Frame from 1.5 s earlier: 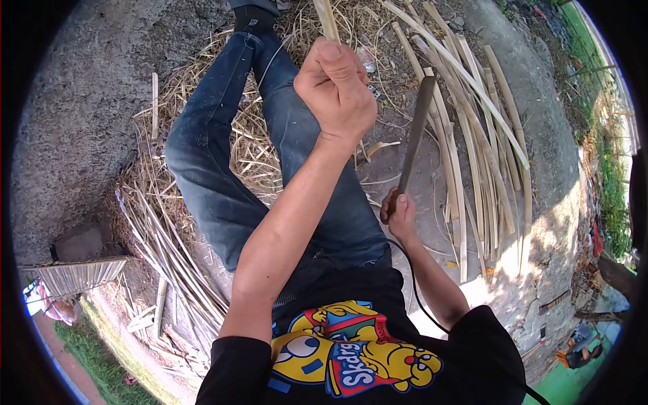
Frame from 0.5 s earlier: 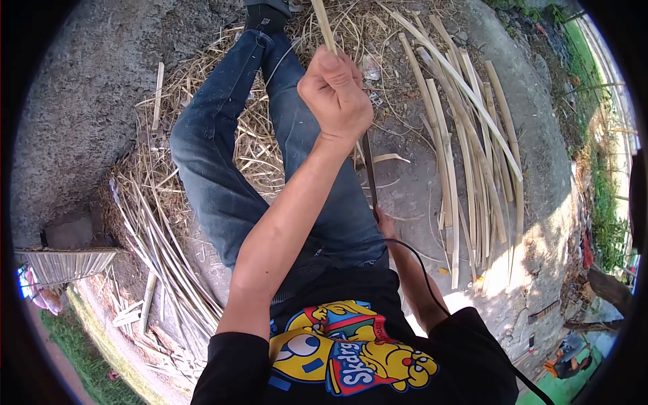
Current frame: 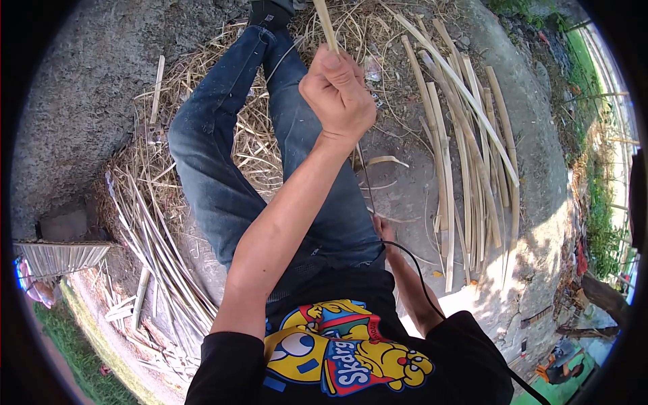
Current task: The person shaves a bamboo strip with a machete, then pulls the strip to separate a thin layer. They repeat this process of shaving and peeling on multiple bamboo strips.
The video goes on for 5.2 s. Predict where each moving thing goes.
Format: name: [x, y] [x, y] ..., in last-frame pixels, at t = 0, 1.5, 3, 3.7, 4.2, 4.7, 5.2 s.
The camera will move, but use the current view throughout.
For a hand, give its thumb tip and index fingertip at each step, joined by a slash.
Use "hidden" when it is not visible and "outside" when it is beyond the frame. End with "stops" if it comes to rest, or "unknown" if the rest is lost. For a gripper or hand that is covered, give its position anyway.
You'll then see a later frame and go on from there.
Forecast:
machete with wooden handle: [364, 174] [382, 191] [409, 169] [257, 110] [263, 111] [281, 92] [296, 96]
narrow pale bamboo strip: [336, 59] [283, 70] [194, 119] [209, 184] [222, 194] [216, 139] [207, 157]
left hand: [335, 46]/[353, 70] [255, 50]/[293, 63] [96, 142]/[147, 123] [170, 221]/[191, 213] [199, 249]/[180, 229] [191, 217]/[210, 226] [169, 212]/[211, 213]
right hand: [374, 211]/[372, 223] [394, 221]/[393, 236] [409, 208]/[405, 219] [298, 163]/[313, 153] [298, 166]/[311, 155] [307, 161]/[315, 147] [320, 166]/[323, 142]

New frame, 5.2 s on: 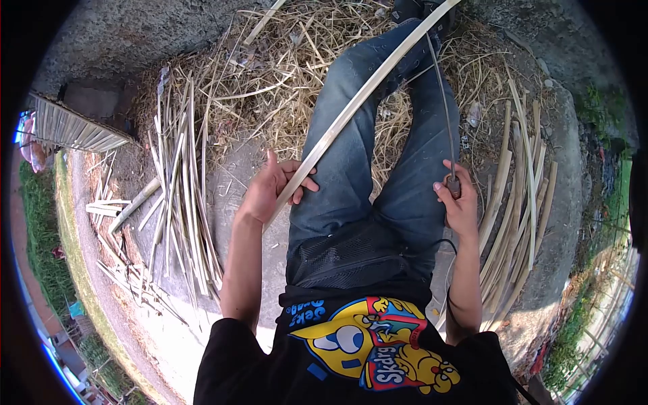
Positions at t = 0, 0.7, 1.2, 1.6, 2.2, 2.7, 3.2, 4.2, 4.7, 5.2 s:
machete with wooden handle: [447, 113] [472, 82] [459, 96] [400, 75] [338, 108] [497, 82] [319, 112] [330, 99] [501, 73] [305, 122]
narrow pale bamboo strip: [347, 113] [274, 116] [322, 166] [330, 167] [324, 148] [296, 168] [322, 159] [310, 159] [280, 185] [304, 165]
left hand: [270, 144]/[313, 168] [324, 103]/[335, 97] [298, 178]/[284, 158] [305, 181]/[299, 179] [304, 169]/[293, 183] [259, 215]/[249, 227] [303, 174]/[290, 185] [289, 181]/[279, 188] [241, 226]/[236, 229] [282, 186]/[278, 182]
right hand: [436, 182]/[445, 163] [424, 140]/[426, 135] [416, 127]/[424, 123] [406, 139]/[424, 132] [373, 157]/[392, 158] [496, 104]/[495, 118] [365, 159]/[383, 157] [371, 148]/[391, 149] [503, 99]/[504, 113] [357, 163]/[378, 159]

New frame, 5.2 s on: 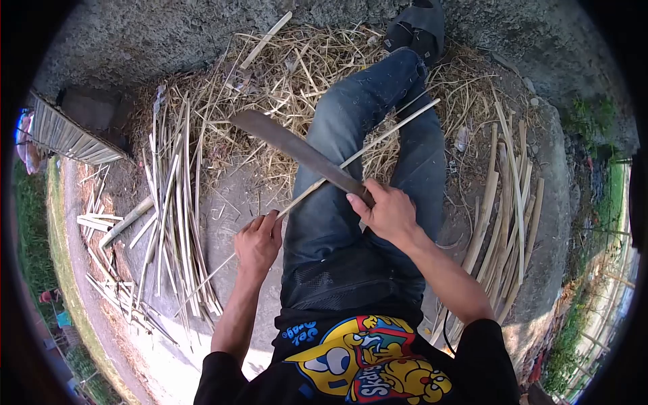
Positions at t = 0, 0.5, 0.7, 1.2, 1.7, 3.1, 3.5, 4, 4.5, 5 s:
machete with wooden handle: [302, 154] [451, 93] [508, 99] [321, 137] [495, 101] [461, 127] [497, 223] [485, 254] [463, 260] [543, 222]
narrow pale bamboo strip: [302, 196] [284, 216] [282, 219] [298, 199] [273, 223] [198, 201] [256, 178] stops
wide tan bamboo strip: [488, 202] [488, 202] [488, 202] [488, 202] [488, 202] [488, 202] [488, 202] [488, 202] [469, 230] [510, 203]
thin bamboo shaving: hidden [323, 254] [323, 254] [323, 254] [323, 254] [323, 254] [341, 247] hidden hidden hidden
left hand: [279, 215]/[275, 211] [231, 259]/[229, 252] [233, 264]/[231, 259] [282, 216]/[272, 227] [235, 264]/[230, 273] [200, 215]/[201, 216] [299, 228]/[292, 244] [193, 221]/[182, 219] [279, 223]/[274, 213] [321, 134]/[321, 124]
right hand: [351, 194]/[370, 189] [460, 124]/[464, 136] [506, 130]/[502, 148] [359, 178]/[377, 179] [495, 122]/[492, 139] [457, 173]/[461, 181] [477, 250]/[481, 251] [467, 273]/[470, 272] [456, 270]/[457, 272] [497, 251]/[507, 248]

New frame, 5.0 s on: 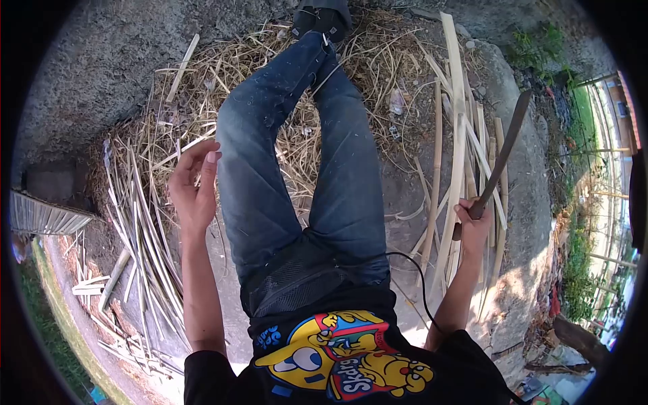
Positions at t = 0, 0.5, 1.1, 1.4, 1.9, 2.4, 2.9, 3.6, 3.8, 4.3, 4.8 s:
machete with wooden handle: [501, 162] [412, 36] [449, 106] [480, 123] [555, 136] [476, 152] [419, 163] [473, 139] [490, 145] [434, 153] [396, 183]
wide tan bamboo strip: [458, 152] [318, 77] [365, 5] [381, 11] [413, 23] [416, 23] [397, 57] [394, 80] [393, 79] [386, 69] [376, 65]
left hand: [211, 150]/[213, 140] [231, 43]/[232, 43] outside outside [521, 5]/outside [543, 5]/[530, 11] outside/[527, 14] outside/[527, 18] [546, 2]/[531, 26] [552, 0]/[534, 26] [556, 4]/[525, 25]
right hand: [458, 205]/[468, 200] [392, 140]/[405, 123] [440, 155]/[442, 166] [480, 170]/[461, 185] [542, 183]/[502, 177] [475, 192]/[449, 199] [430, 187]/[411, 207] [472, 174]/[445, 184] [462, 180]/[435, 175] [430, 182]/[413, 194] [400, 199]/[391, 213]

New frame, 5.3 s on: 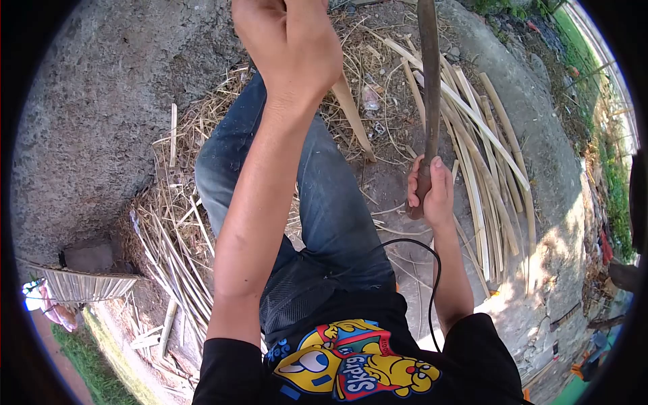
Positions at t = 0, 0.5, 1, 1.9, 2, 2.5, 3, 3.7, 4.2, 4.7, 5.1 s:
machete with wooden handle: [432, 106] [479, 129] [608, 153] [618, 158] [448, 155] [414, 171] [409, 179] [456, 94] [421, 109] [407, 168] [407, 119]
wide tan bamboo strip: [341, 89] [356, 86] [358, 24] [364, 30] [370, 33] [348, 38] [333, 36] [340, 32] [313, 24] [288, 22] [329, 30]
right hand: [440, 153]/[414, 166] [488, 194]/[440, 212] [608, 216]/[552, 217] [620, 198]/[562, 216] [483, 191]/[442, 245] [443, 205]/[418, 242] [438, 201]/[421, 240] [481, 166]/[434, 195] [444, 182]/[413, 217] [417, 190]/[401, 214] [413, 172]/[385, 197]

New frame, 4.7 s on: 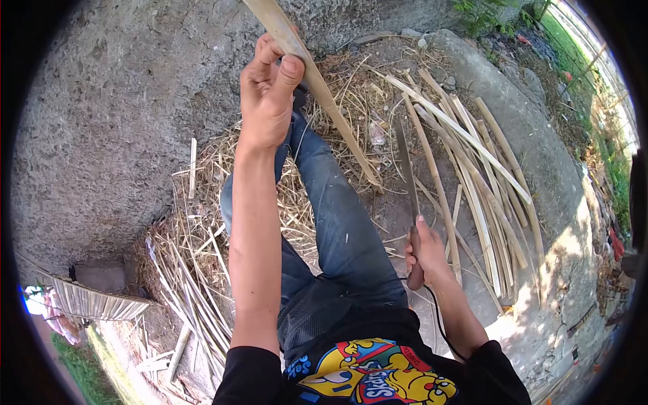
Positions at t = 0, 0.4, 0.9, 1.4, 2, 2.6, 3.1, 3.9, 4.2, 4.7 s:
machete with wooden handle: [410, 192] [405, 150] [434, 138] [460, 135] [438, 128] [386, 136] [379, 186] [365, 164] [372, 187] [371, 180]
wide tan bamboo strip: [312, 79] [342, 87] [346, 88] [356, 91] [364, 94] [315, 108] [326, 107] [333, 118] [330, 127] [319, 118]
left hand: [295, 63]/[300, 30] [323, 47]/[334, 40] [334, 37]/[335, 43] [344, 35]/[349, 39] [361, 38]/[362, 46] [266, 57]/[297, 55] [273, 48]/[299, 53] [280, 53]/[293, 73] [268, 57]/[296, 70] [255, 55]/[272, 72]
right hand: [420, 210]/[408, 233] [413, 193]/[392, 216] [437, 185]/[406, 203] [449, 174]/[414, 199] [441, 166]/[407, 186] [403, 170]/[388, 196] [389, 196]/[386, 213] [379, 192]/[376, 210] [382, 203]/[381, 217] [380, 196]/[375, 211]

